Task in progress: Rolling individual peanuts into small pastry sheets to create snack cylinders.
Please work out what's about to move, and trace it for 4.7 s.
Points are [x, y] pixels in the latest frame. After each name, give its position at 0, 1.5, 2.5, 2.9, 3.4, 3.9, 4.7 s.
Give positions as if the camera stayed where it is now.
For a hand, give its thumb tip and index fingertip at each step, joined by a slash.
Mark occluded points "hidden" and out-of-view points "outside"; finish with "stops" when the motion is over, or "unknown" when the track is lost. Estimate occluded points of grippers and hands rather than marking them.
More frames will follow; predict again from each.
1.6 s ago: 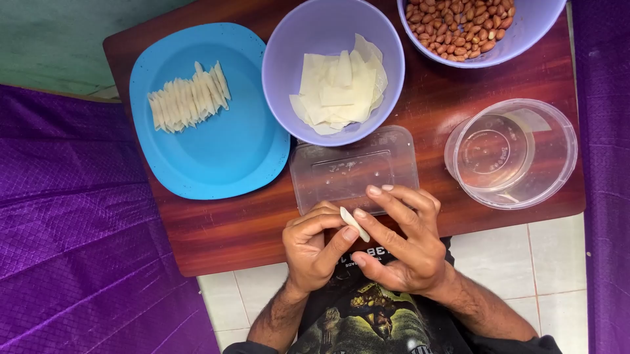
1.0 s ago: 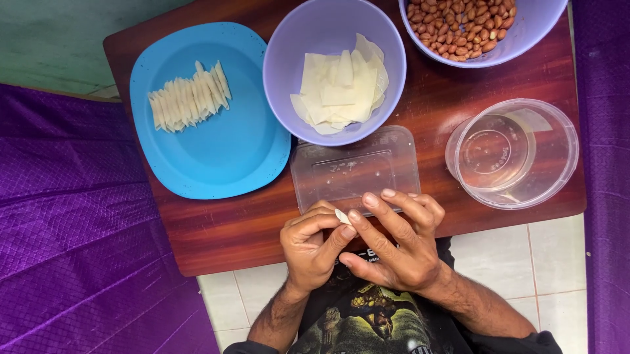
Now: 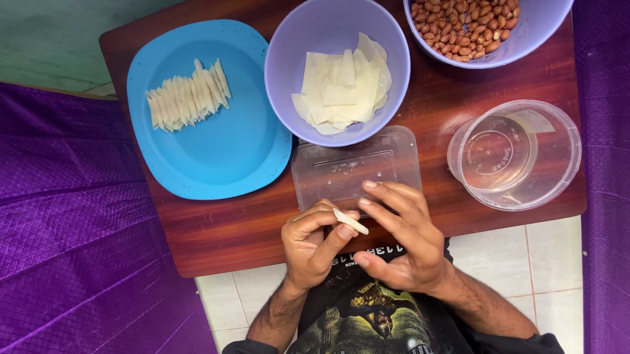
rolled pastry cylinder: [350, 221] [335, 222] [206, 134] [209, 90] [209, 90] [199, 88] [203, 97]
left hand: [353, 226]/[354, 220] [338, 230]/[335, 213] [211, 224]/[199, 212] [187, 223]/[182, 215] [187, 215]/[184, 208] [196, 215]/[190, 213] [280, 246]/[273, 209]
right hand: [356, 256]/[364, 203] [348, 227]/[354, 211] [207, 121]/[201, 121] [196, 69]/[194, 75] [223, 83]/[204, 79] [192, 60]/[181, 63] [365, 220]/[353, 203]

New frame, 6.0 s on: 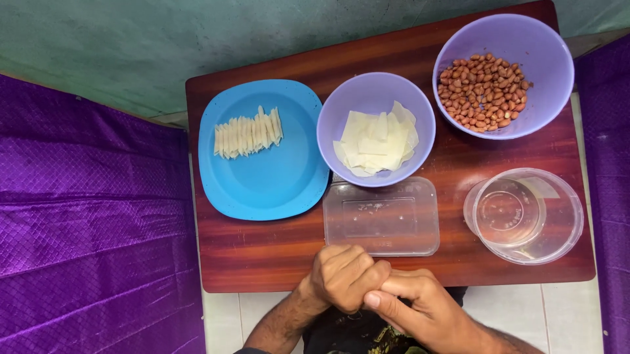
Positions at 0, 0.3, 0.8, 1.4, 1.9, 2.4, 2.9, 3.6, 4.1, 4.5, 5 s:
small square pastry sheet: hidden hidden hidden hidden hidden hidden [367, 152] [375, 205] [384, 249] [385, 249] [381, 235]
left hand: [376, 285]/[383, 266] [366, 317]/[380, 282] [402, 320]/[411, 232] [388, 280]/[381, 289] [307, 248]/[315, 275] [310, 241]/[304, 236] [314, 243]/[310, 240] [365, 220]/[336, 176] [386, 260]/[366, 224] [378, 252]/[363, 229] [369, 240]/[361, 225]
right hand: [368, 297]/[386, 319] [352, 310]/[360, 308] [396, 294]/[411, 242] [357, 284]/[360, 251] [399, 234]/[387, 220] [377, 153]/[349, 147] [370, 158]/[371, 152] [378, 225]/[353, 174] [393, 249]/[383, 215] [393, 247]/[395, 215] [403, 236]/[402, 211]

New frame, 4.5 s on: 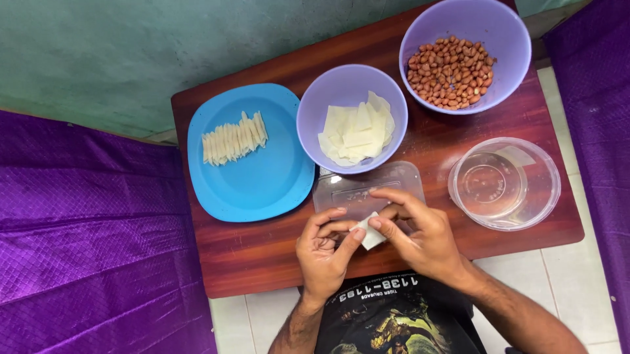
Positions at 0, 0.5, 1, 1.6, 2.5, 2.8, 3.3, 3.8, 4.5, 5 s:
small square pastry sheet: [370, 231] [366, 218] [363, 219] [361, 196] [365, 203] stops
left hand: [361, 231]/[344, 212] [350, 221]/[342, 209] [353, 211]/[338, 190] [354, 216]/[356, 201] [366, 224]/[364, 213] [365, 228]/[363, 228] [361, 215]/[359, 211] [411, 82]/[402, 78] [441, 29]/[436, 23] [421, 24]/[418, 26]
right hand: [373, 224]/[372, 194] [381, 213]/[379, 190] [379, 218]/[378, 186] [383, 211]/[364, 193] [434, 220]/[422, 211] [485, 80]/[479, 69] [474, 74]/[464, 74] [450, 72]/[428, 53] [463, 63]/[463, 64] [443, 57]/[439, 59]

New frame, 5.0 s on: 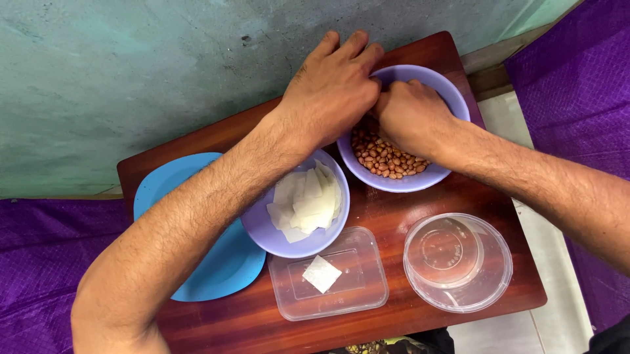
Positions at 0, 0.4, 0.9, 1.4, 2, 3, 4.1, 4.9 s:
peanut: hidden hidden hidden [421, 126] [338, 296] [309, 301] hidden hidden
left hand: [359, 95]/[357, 95] [357, 97]/[360, 95] [376, 148]/[381, 151] [371, 135]/[362, 132] [330, 318]/[318, 317] [305, 312]/[303, 305] [303, 305]/[303, 300] [302, 303]/[303, 301]
right hand: [391, 118]/[389, 118] [381, 132]/[383, 121] [418, 121]/[413, 119] [424, 125]/[414, 113] [351, 287]/[340, 267] [321, 297]/[316, 295] [313, 303]/[313, 303] [314, 299]/[314, 294]

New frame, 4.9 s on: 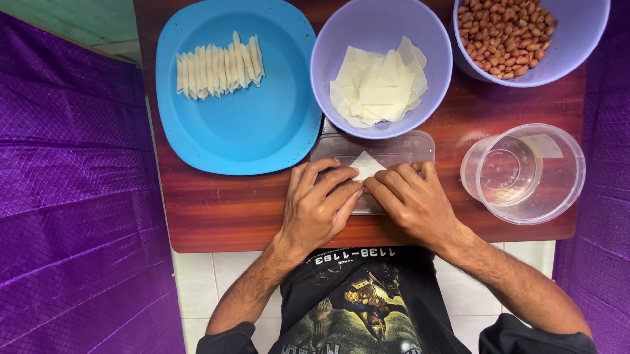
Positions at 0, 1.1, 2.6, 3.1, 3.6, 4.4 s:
small square pastry sheet: [366, 168] [365, 165] [364, 189] [368, 197] [368, 173] [365, 172]
left hand: [359, 188]/[360, 186] [360, 186]/[362, 183] [370, 211]/[364, 203] [370, 210]/[366, 210] [372, 187]/[370, 185] [365, 188]/[363, 187]
right hand: [375, 186]/[371, 183] [375, 184]/[371, 181] [387, 191]/[388, 192] [383, 196]/[384, 196] [403, 181]/[403, 182] [379, 187]/[375, 185]

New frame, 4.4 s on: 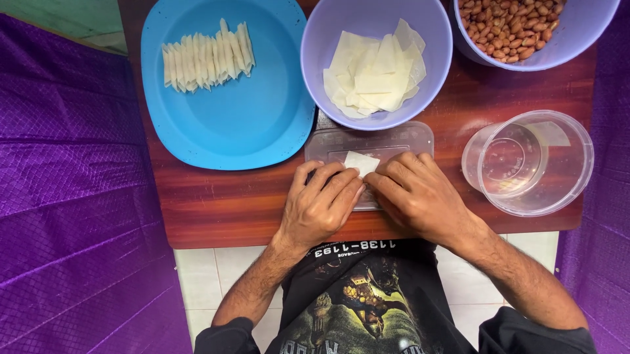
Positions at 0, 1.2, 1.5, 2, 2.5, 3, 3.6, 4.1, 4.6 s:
right hand: [375, 181]/[371, 179] [373, 186]/[373, 183] [373, 184]/[372, 182] [369, 181]/[370, 178] [370, 176]/[371, 177] [366, 176]/[365, 173] stops

